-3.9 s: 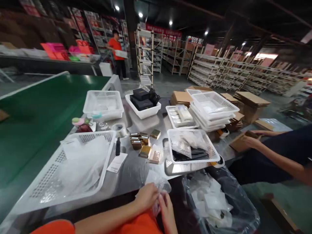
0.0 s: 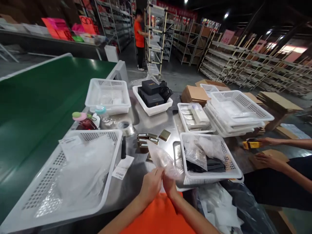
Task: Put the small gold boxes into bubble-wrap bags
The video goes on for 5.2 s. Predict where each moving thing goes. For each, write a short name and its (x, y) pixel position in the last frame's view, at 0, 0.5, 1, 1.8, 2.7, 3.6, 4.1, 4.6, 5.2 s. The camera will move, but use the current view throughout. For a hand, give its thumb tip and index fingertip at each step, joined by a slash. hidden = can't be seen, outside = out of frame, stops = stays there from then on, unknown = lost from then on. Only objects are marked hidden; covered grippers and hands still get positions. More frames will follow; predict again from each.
small gold box: hidden (153, 163) (152, 172) (220, 164) hidden (213, 163) stops
small gold box: (150, 158) (150, 158) (150, 158) (150, 158) (154, 158) (162, 166) (148, 170) (149, 176) (152, 171)
bubble-wrap bag: hidden (153, 163) (152, 172) (219, 164) hidden (213, 161) stops
bubble-wrap bag: (160, 158) (152, 161) (151, 170) (216, 158) (209, 156) stops
bubble-wrap bag: hidden hidden hidden hidden (79, 165) (125, 165) (140, 172) (141, 164) (148, 167)
left hand: (160, 173)/(164, 174) (161, 177)/(164, 180) (159, 181)/(159, 183) (147, 177)/(147, 177) (75, 175)/(78, 176) (106, 163)/(113, 158) (139, 170)/(139, 172) (146, 168)/(141, 177) (141, 165)/(140, 171)

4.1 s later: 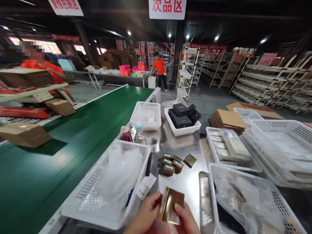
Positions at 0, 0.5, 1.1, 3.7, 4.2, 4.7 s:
small gold box: (172, 205) (173, 216) (175, 208) (174, 202) (186, 205) (177, 200)
bubble-wrap bag: (163, 205) (165, 194) (171, 200) (181, 210) (190, 215) (177, 208)
bubble-wrap bag: hidden hidden hidden (117, 169) (149, 189) (151, 193)
left hand: (163, 202)/(162, 203) (169, 202)/(163, 210) (165, 195)/(163, 203) (120, 175)/(120, 176) (138, 173)/(152, 174) unknown
right hand: (175, 206)/(169, 198) (175, 216)/(170, 207) (179, 210)/(176, 203) (184, 200)/(186, 199) (185, 198)/(180, 203) (176, 198)/(175, 201)

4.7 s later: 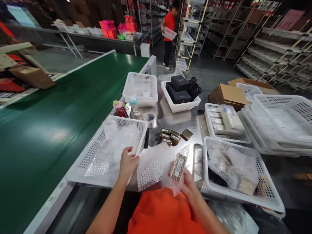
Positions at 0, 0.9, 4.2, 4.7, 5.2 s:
small gold box: (178, 168) (179, 161) (174, 161) (171, 176) (173, 174)
bubble-wrap bag: (175, 172) (181, 163) (175, 162) (171, 176) (172, 174)
bubble-wrap bag: (151, 161) (154, 166) (173, 158) (172, 173) (170, 171)
right hand: (175, 165)/(174, 167) (186, 160)/(184, 161) unknown

